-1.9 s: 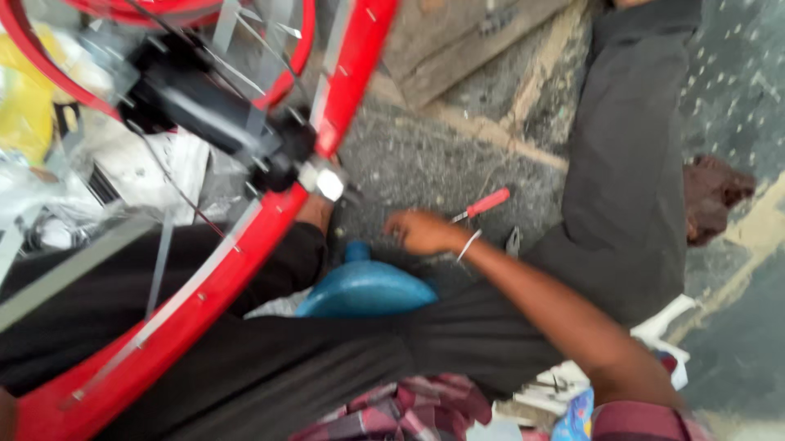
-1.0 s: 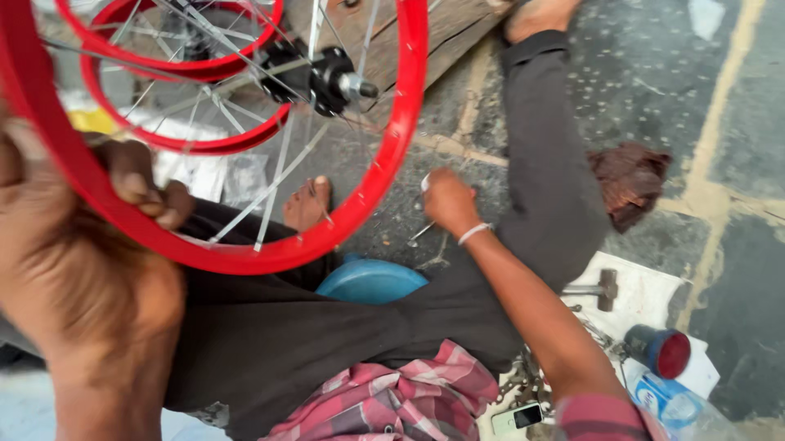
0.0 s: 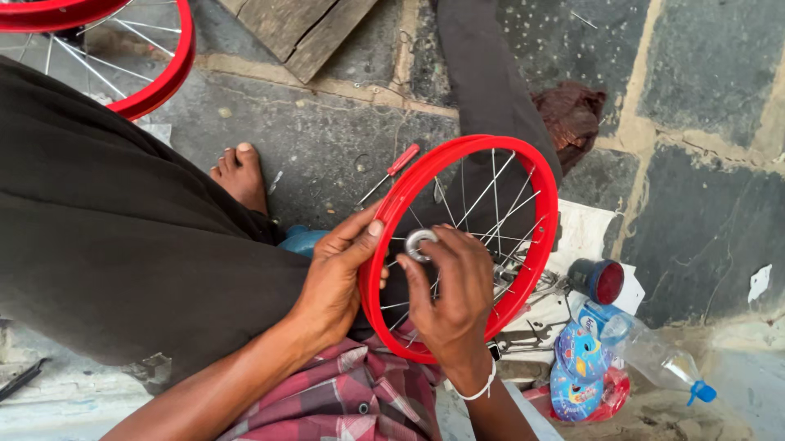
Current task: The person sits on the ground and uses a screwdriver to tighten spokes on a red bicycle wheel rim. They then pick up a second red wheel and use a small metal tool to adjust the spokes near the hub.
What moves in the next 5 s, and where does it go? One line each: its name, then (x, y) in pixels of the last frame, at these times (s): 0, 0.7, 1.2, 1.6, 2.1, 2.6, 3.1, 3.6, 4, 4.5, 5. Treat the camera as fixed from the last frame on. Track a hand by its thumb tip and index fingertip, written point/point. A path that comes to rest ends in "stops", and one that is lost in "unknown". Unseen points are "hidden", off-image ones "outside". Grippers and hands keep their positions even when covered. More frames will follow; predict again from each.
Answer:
red spoked bicycle wheel: (461, 249) (461, 237) (461, 236) (461, 240) (465, 245) (462, 232) (459, 225) (464, 229) (459, 225) (456, 230) (451, 250)
round metal spoke wrench: (421, 245) (401, 234) (399, 229) (397, 233) (402, 240) (406, 234) (389, 221) (385, 231) (378, 227) (376, 228) (390, 226)
left hand: (376, 227)/(388, 203) (373, 224)/(382, 200) (374, 224)/(383, 201) (371, 227)/(381, 206) (374, 227)/(388, 227) (370, 258)/(388, 242) (356, 225)/(361, 192) (351, 226)/(365, 222) (350, 225)/(363, 218) (347, 227)/(360, 226) (366, 212)/(376, 212)
right hand: (404, 255)/(426, 241) (403, 241)/(409, 228) (400, 240)/(414, 233) (403, 245)/(411, 234) (401, 251)/(411, 223) (397, 241)/(405, 221) (384, 233)/(393, 209) (384, 238)/(390, 211) (378, 237)/(388, 206) (380, 244)/(384, 208) (387, 235)/(392, 196)

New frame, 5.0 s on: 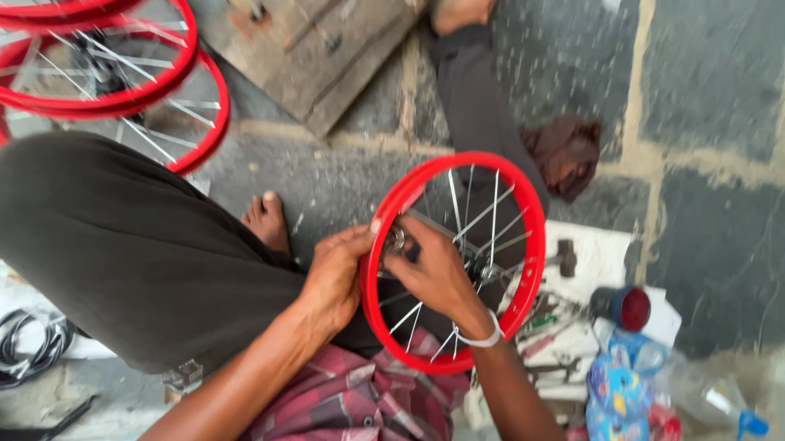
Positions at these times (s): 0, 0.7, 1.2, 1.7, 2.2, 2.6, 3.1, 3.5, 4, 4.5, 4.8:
red spoked bicycle wheel: (455, 262) (458, 250) (453, 240) (461, 243) (461, 239) (457, 243) (456, 243) (465, 233) (457, 241) stops
round metal spoke wrench: (396, 240) (409, 225) (417, 235) (407, 243) (415, 238) (411, 243) (409, 241) (416, 223) (403, 253) (385, 250) (390, 253)
left hand: (375, 229)/(384, 229) (380, 225)/(392, 219) (382, 226)/(398, 210) (393, 225)/(401, 237) (394, 231)/(400, 234) (389, 230)/(395, 237) (389, 231)/(401, 233) (377, 237)/(394, 225) (358, 242)/(368, 239) (361, 245)/(375, 244) (366, 249)/(380, 249)
right hand: (394, 248)/(398, 213) (405, 226)/(411, 214) (413, 241)/(427, 226) (414, 251)/(419, 237) (415, 252)/(421, 226) (406, 255)/(415, 223) (407, 251)/(412, 230) (407, 228)/(420, 219) (401, 262)/(415, 241) (392, 260)/(396, 246) (387, 261)/(400, 238)

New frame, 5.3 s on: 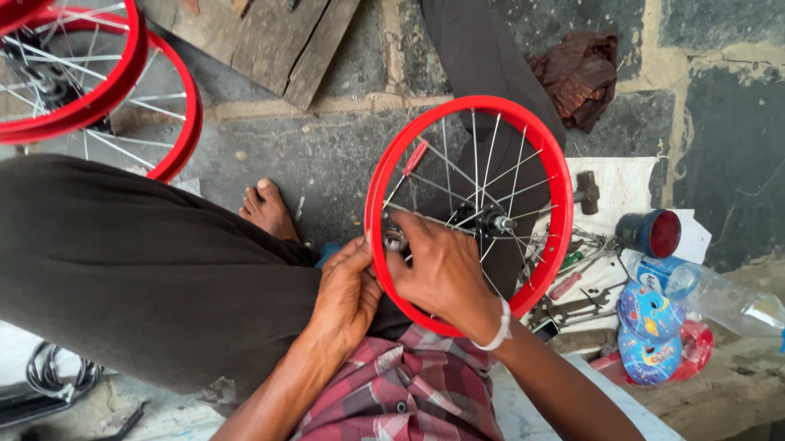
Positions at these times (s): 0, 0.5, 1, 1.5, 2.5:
round metal spoke wrench: (394, 240) (395, 239) (394, 238) (396, 237) (393, 198)
left hand: (372, 237)/(383, 234) (371, 238)/(383, 239) (369, 235)/(382, 235) (369, 238)/(382, 231) (374, 233)/(373, 199)
right hand: (395, 248)/(399, 216) (393, 246)/(402, 221) (393, 245)/(397, 215) (390, 251)/(394, 219) (393, 203)/(399, 200)

